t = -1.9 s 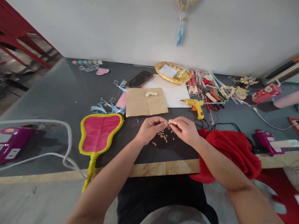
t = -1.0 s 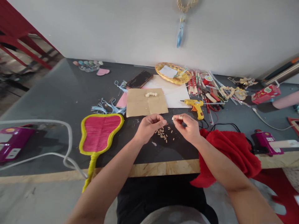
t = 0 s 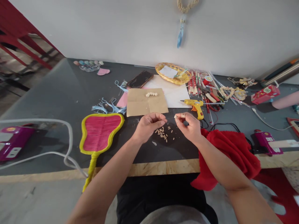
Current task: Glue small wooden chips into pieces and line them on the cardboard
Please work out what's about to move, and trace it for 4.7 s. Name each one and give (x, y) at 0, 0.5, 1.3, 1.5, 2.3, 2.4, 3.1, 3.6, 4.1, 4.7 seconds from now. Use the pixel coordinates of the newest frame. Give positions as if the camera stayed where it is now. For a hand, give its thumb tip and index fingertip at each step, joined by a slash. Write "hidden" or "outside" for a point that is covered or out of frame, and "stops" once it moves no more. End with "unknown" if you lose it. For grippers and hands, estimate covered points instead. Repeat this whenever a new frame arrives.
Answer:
small glued cluster of wooden chips: (176, 117) (175, 117) (168, 121) (169, 123) (164, 118) (164, 118) (168, 121) stops
left hand: (167, 122)/(165, 120) (163, 119)/(162, 110) (168, 122)/(167, 121) (168, 124)/(168, 123) (165, 119)/(164, 119) (166, 120)/(164, 119) (170, 123)/(168, 122) (171, 125)/(169, 125) stops
right hand: (178, 119)/(176, 117) (177, 120)/(174, 118) (170, 126)/(168, 117) (169, 125)/(168, 122) (170, 127)/(168, 127) (170, 127)/(168, 127) (171, 122)/(172, 122) (170, 123)/(172, 124) (171, 123)/(171, 123) (172, 123)/(172, 120)

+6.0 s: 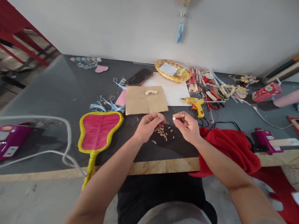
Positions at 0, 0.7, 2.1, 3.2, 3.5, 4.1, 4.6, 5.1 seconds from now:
small glued cluster of wooden chips: (174, 118) (172, 120) (169, 124) stops
left hand: (165, 117)/(164, 123) (168, 122)/(169, 120) (172, 125)/(171, 126) (172, 127)/(170, 127) (172, 127)/(170, 126) (171, 126)/(171, 125) (171, 125)/(170, 124) (171, 126)/(169, 127)
right hand: (174, 121)/(173, 118) (173, 122)/(171, 120) (172, 125)/(170, 123) (172, 128)/(168, 126) (171, 126)/(168, 124) (171, 126)/(169, 124) (172, 126)/(170, 123) (171, 126)/(169, 125)

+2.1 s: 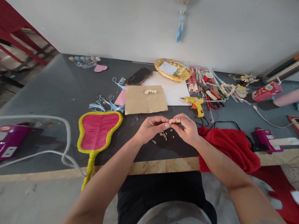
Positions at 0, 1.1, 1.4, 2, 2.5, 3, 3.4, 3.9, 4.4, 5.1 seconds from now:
small glued cluster of wooden chips: (169, 123) (169, 124) (169, 123) (170, 123) (170, 123) (169, 124) (164, 117) (164, 118) (167, 121) (164, 116)
left hand: (172, 125)/(171, 126) (172, 127)/(170, 127) (171, 126)/(170, 126) (171, 125)/(170, 124) (170, 125)/(170, 124) (171, 126)/(168, 127) (164, 117)/(166, 119) (165, 118)/(164, 121) (168, 122)/(166, 123) (164, 117)/(164, 119)
right hand: (171, 125)/(169, 123) (171, 127)/(167, 126) (171, 126)/(168, 124) (171, 125)/(169, 124) (171, 126)/(169, 122) (171, 126)/(169, 125) (175, 123)/(171, 119) (175, 120)/(172, 120) (175, 121)/(173, 124) (200, 107)/(198, 115)

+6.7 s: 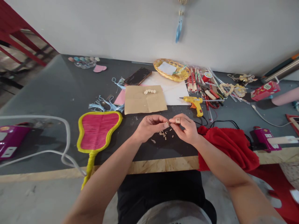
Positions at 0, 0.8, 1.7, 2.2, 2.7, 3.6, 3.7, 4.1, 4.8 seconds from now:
small glued cluster of wooden chips: (169, 123) (168, 124) (169, 125) (169, 123) (157, 111) (150, 107) (149, 106) (150, 108) (150, 108)
yellow hot glue gun: (194, 103) (194, 103) (194, 103) (194, 103) (194, 102) (181, 110) (178, 113) stops
left hand: (169, 125)/(168, 123) (170, 127)/(167, 126) (170, 125)/(169, 125) (170, 125)/(169, 124) (158, 112)/(157, 114) (151, 108)/(150, 109) (150, 108)/(148, 110) (152, 109)/(150, 111) (153, 110)/(149, 115)
right hand: (172, 124)/(169, 122) (171, 125)/(168, 126) (169, 126)/(168, 124) (171, 125)/(167, 122) (197, 104)/(202, 103) (184, 115)/(178, 115) (180, 121)/(173, 120) (177, 123)/(172, 123) (176, 123)/(173, 125)

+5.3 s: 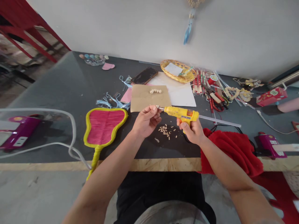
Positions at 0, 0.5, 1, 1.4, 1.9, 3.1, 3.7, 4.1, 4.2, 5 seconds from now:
small glued cluster of wooden chips: (157, 106) (157, 107) (156, 105) (159, 108) (166, 113) (173, 121) (173, 122) stops
yellow hot glue gun: (183, 115) (182, 115) (195, 101) stops
small wooden chip: hidden hidden hidden hidden (172, 127) (176, 122) (175, 123) (175, 123) (175, 123) hidden
left hand: (160, 108)/(154, 114) (159, 108)/(154, 112) (158, 107)/(153, 112) (160, 109)/(157, 112) (167, 115)/(164, 117) (174, 121)/(172, 123) (175, 122)/(172, 125) (174, 123)/(172, 125) stops
right hand: (182, 123)/(178, 125) (181, 123)/(177, 124) (199, 102)/(197, 104) (190, 112)/(189, 112) (174, 127)/(173, 128) (177, 123)/(177, 123) (177, 124)/(176, 125) (176, 124)/(176, 126) (177, 124)/(176, 126) (175, 126)/(175, 124)

